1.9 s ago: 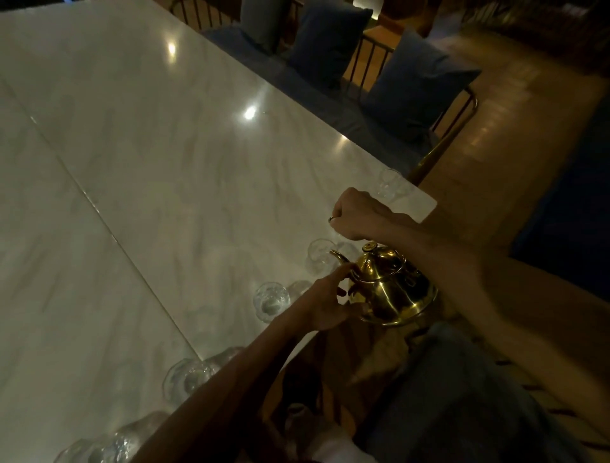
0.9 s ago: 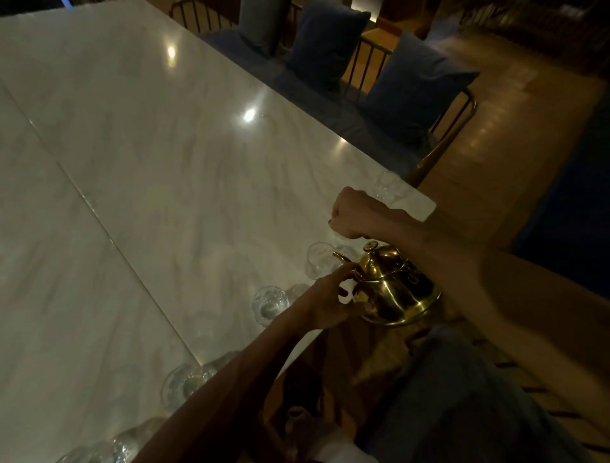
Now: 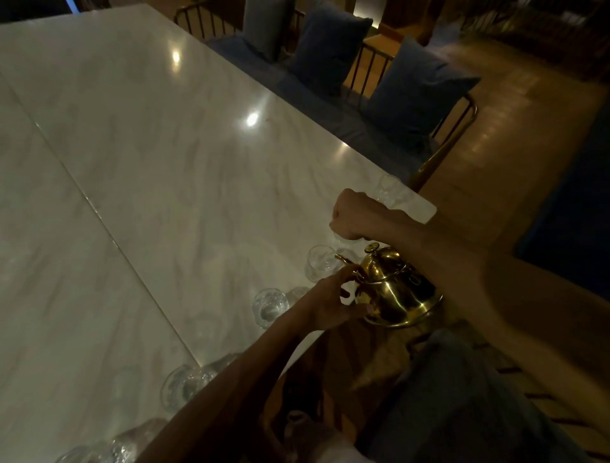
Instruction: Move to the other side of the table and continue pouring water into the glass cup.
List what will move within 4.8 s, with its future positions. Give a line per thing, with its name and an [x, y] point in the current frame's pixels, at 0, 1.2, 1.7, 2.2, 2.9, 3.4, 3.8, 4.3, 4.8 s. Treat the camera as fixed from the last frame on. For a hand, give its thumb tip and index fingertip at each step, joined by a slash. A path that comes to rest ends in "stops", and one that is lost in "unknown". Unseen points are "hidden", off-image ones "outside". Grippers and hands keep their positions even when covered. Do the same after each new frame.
gold metal kettle: [396, 286] [395, 285] [395, 287] [397, 293] [426, 262] [417, 242] [418, 237] [420, 232] [421, 228]
left hand: [370, 304]/[365, 263] [368, 303]/[364, 262] [368, 305]/[364, 265] [372, 312]/[366, 268] [399, 277]/[396, 240] [394, 260]/[388, 227] [399, 256]/[390, 224] [399, 251]/[391, 218] [401, 248]/[391, 217]
right hand: [333, 223]/[338, 215] [332, 221]/[337, 217] [333, 224]/[338, 216] [352, 223]/[353, 221] [387, 194]/[387, 192] [370, 187]/[373, 187] [368, 185]/[371, 187] [365, 182]/[368, 181] [365, 180]/[372, 181]

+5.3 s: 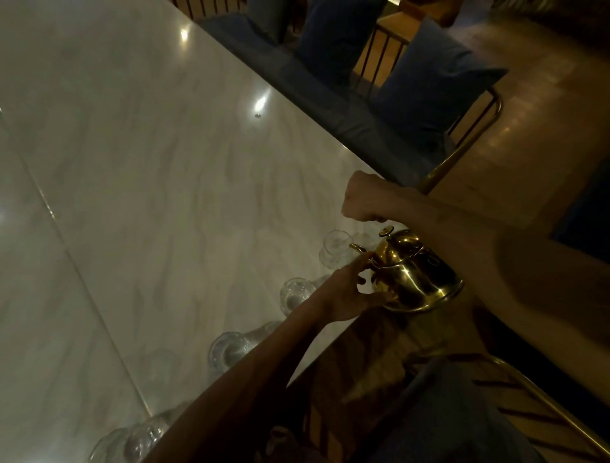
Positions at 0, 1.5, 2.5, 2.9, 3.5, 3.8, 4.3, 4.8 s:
gold metal kettle: [413, 272] [412, 272] [412, 276] [417, 288] [460, 274] [471, 240] [462, 212] [457, 208]
left hand: [386, 293]/[380, 252] [385, 293]/[380, 252] [384, 298]/[378, 251] [387, 307]/[389, 258] [434, 301]/[424, 242] [448, 267]/[435, 217] [444, 234]/[427, 203] [438, 228]/[418, 200]
right hand: [348, 207]/[356, 209] [349, 207]/[354, 210] [349, 205]/[357, 212] [381, 203]/[387, 205] [422, 185]/[430, 197] [420, 169]/[430, 176] [405, 158]/[415, 159] [398, 160]/[405, 162]

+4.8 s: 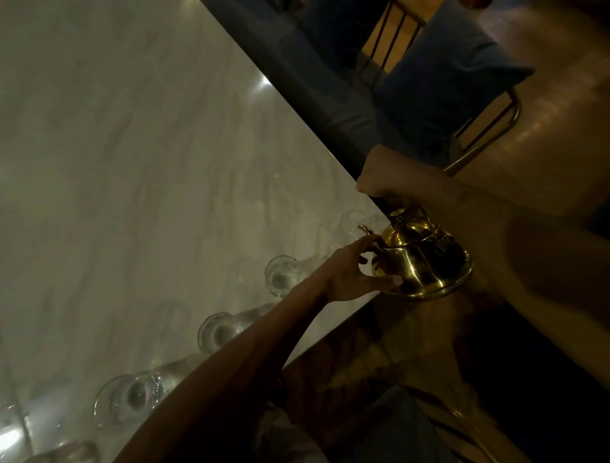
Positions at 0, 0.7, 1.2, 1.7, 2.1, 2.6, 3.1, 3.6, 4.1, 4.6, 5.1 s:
gold metal kettle: [422, 256] [424, 254] [425, 257] [428, 259] [428, 259] [430, 257] [428, 254] [427, 252] [428, 249] [431, 255] [411, 301]
left hand: [395, 277]/[382, 235] [404, 275]/[394, 228] [404, 274]/[399, 230] [407, 278]/[405, 236] [402, 275]/[405, 233] [409, 275]/[406, 230] [412, 272]/[403, 223] [413, 273]/[401, 219] [418, 270]/[405, 215] [415, 275]/[408, 218] [382, 319]/[382, 246]
right hand: [363, 183]/[369, 188] [362, 184]/[364, 186] [359, 187]/[366, 190] [361, 189]/[369, 190] [359, 189]/[363, 186] [361, 191]/[365, 193] [355, 194]/[363, 196] [352, 200]/[355, 200] [354, 197]/[359, 198] [361, 190]/[369, 193] [369, 192]/[373, 211]

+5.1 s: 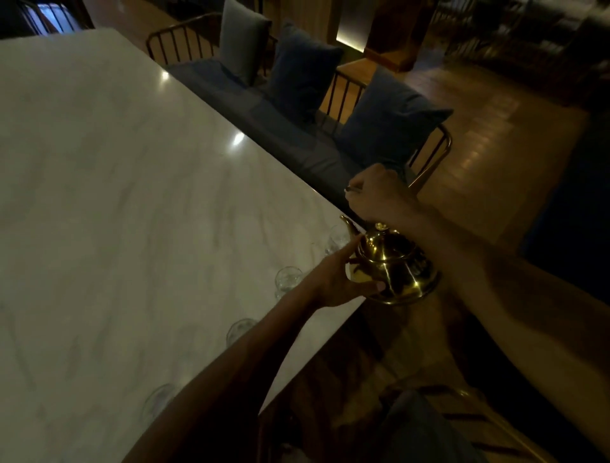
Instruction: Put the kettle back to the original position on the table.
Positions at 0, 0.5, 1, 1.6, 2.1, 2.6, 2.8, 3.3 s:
gold metal kettle: [394, 264] [142, 399] outside hidden hidden hidden hidden hidden
left hand: [376, 284]/[365, 233] [127, 440]/[110, 334] outside unknown
right hand: [349, 192]/[354, 204] [11, 290]/[55, 263] unknown

